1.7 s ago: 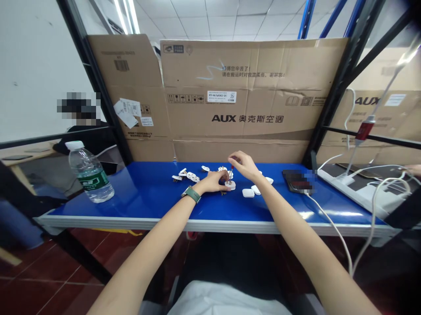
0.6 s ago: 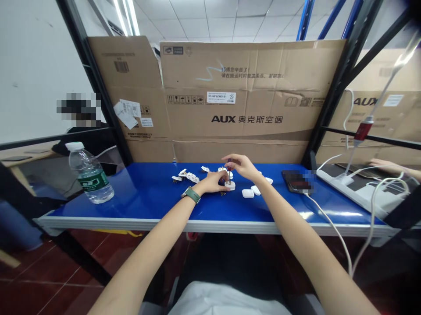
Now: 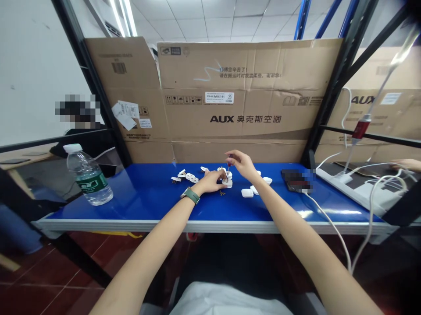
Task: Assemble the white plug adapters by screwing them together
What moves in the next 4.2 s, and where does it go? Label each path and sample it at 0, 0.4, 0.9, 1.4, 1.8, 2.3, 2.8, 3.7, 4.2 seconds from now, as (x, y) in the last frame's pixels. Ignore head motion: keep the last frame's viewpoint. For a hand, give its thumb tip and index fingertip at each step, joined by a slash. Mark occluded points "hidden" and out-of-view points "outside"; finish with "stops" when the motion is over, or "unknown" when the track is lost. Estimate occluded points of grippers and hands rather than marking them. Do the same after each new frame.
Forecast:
assembled white plug adapter: (228, 184) (219, 176) (212, 172) (212, 172) (212, 172) (212, 172) hidden hidden hidden
white plug cover: (247, 193) (247, 193) (243, 189) (234, 183) (230, 174) (229, 172) (230, 163) (230, 174) (226, 172)
white plug base with pins: (192, 179) (192, 179) (192, 179) (195, 176) (198, 175) (201, 173) (216, 171) (211, 176) (219, 174)
left hand: (228, 187)/(226, 180) (222, 182)/(222, 178) (212, 174)/(211, 170) (196, 179)/(193, 173) (201, 175)/(202, 172) (202, 176)/(199, 173) (219, 174)/(221, 166) (207, 179)/(215, 173) (220, 180)/(220, 172)
right hand: (228, 159)/(226, 156) (233, 166)/(233, 170) (244, 192)/(238, 187) (238, 190)/(232, 182) (234, 180)/(227, 172) (234, 176)/(226, 171) (231, 167)/(227, 161) (234, 179)/(229, 170) (228, 178)/(224, 167)

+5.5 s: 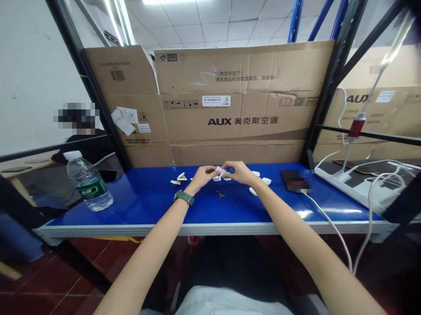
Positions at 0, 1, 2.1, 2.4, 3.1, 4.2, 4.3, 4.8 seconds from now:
white plug cover: (222, 172) (220, 175) (218, 181) (221, 185) (227, 188) stops
white plug base with pins: (218, 171) (219, 173) (218, 179) (221, 183) (227, 185) stops
left hand: (221, 171)/(220, 171) (219, 173)/(218, 176) (218, 174)/(215, 179) (220, 176)/(217, 182) (224, 179)/(225, 182) (229, 190)/(226, 183) (229, 191)/(226, 185) (227, 192)/(226, 187)
right hand: (223, 176)/(221, 171) (224, 176)/(222, 173) (224, 184)/(222, 186) (230, 175)/(227, 175) (229, 173)/(227, 174) (227, 179)/(224, 180) (228, 179)/(225, 181) (227, 183)/(225, 185)

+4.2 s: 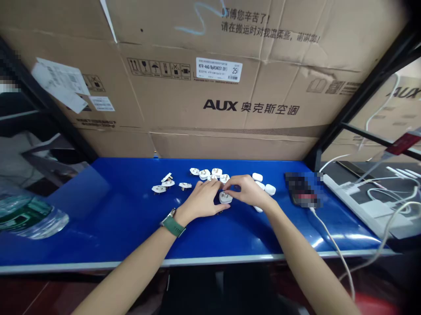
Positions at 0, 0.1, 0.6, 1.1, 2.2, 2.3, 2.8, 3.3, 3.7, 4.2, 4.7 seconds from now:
right hand: (227, 191)/(224, 193) (228, 192)/(224, 194) (226, 193)/(223, 196) (226, 193)/(222, 195) (226, 196)/(222, 196) (226, 196)/(222, 196) (226, 196)/(222, 197) (224, 196)/(221, 194) (224, 193)/(221, 193) (242, 168)/(243, 175) (233, 174)/(236, 179)

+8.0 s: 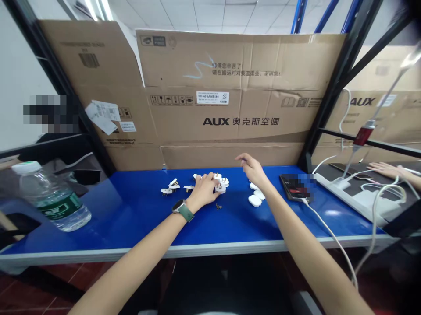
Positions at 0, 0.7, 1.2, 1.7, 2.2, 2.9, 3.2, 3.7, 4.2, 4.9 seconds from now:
white plug cover: hidden (243, 181) (233, 173) (223, 177) (221, 180) (220, 180) (225, 184) (228, 186) (224, 183) (222, 178)
white plug base with pins: (188, 187) (187, 186) (201, 185) (214, 183) (217, 182) (218, 181) (222, 183) (226, 184) (223, 180) (222, 175)
left hand: (221, 192)/(219, 187) (194, 188)/(188, 186) (205, 192)/(205, 182) (219, 192)/(217, 178) (223, 188)/(221, 176) (225, 187)/(222, 175) (225, 193)/(225, 176) (226, 191)/(227, 180) (222, 184)/(222, 182) (220, 180)/(218, 180)

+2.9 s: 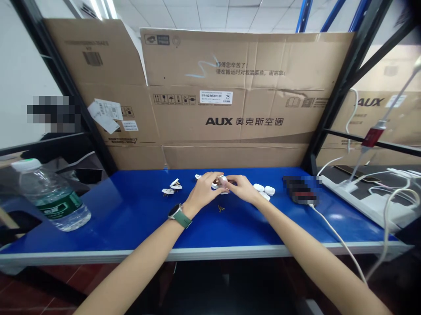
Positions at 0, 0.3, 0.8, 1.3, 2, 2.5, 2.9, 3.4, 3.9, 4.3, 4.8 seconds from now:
white plug cover: (223, 181) (228, 185) (231, 187) (227, 183) (225, 178) (226, 182) (226, 186) (224, 190) (220, 190) (217, 193) (219, 194)
white plug base with pins: (221, 182) (225, 183) (230, 184) (226, 181) (225, 176) (225, 180) (226, 183) (224, 188) (220, 188) (217, 192) (219, 191)
left hand: (228, 188)/(225, 175) (228, 194)/(228, 176) (229, 192)/(231, 181) (225, 185)/(225, 183) (223, 180)/(221, 180) (220, 185)/(221, 185) (225, 189)/(225, 182) (224, 193)/(225, 187) (222, 194)/(222, 187) (219, 198)/(217, 191) (219, 198)/(218, 193)
right hand: (222, 181)/(220, 185) (228, 180)/(229, 189) (232, 183)/(232, 192) (230, 178)/(229, 183) (229, 183)/(229, 179) (231, 186)/(231, 184) (232, 188)/(231, 186) (229, 192)/(231, 190) (227, 206)/(222, 209) (227, 206)/(224, 209) (227, 205)/(224, 206)

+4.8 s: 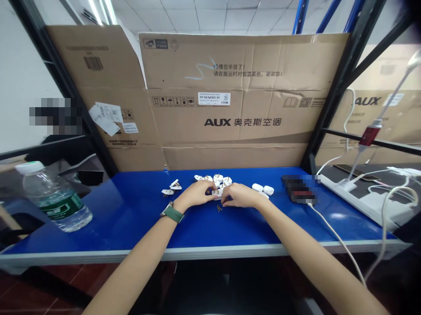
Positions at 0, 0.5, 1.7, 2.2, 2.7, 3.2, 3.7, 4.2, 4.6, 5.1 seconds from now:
left hand: (218, 198)/(216, 193) (224, 201)/(219, 195) stops
right hand: (225, 205)/(222, 206) (227, 190)/(221, 191) (224, 195)/(222, 195) (229, 177)/(226, 176) (227, 187)/(223, 188) (224, 191)/(221, 192) (225, 189)/(222, 193) (226, 180)/(226, 181) (238, 164)/(240, 172) (231, 172)/(234, 176)

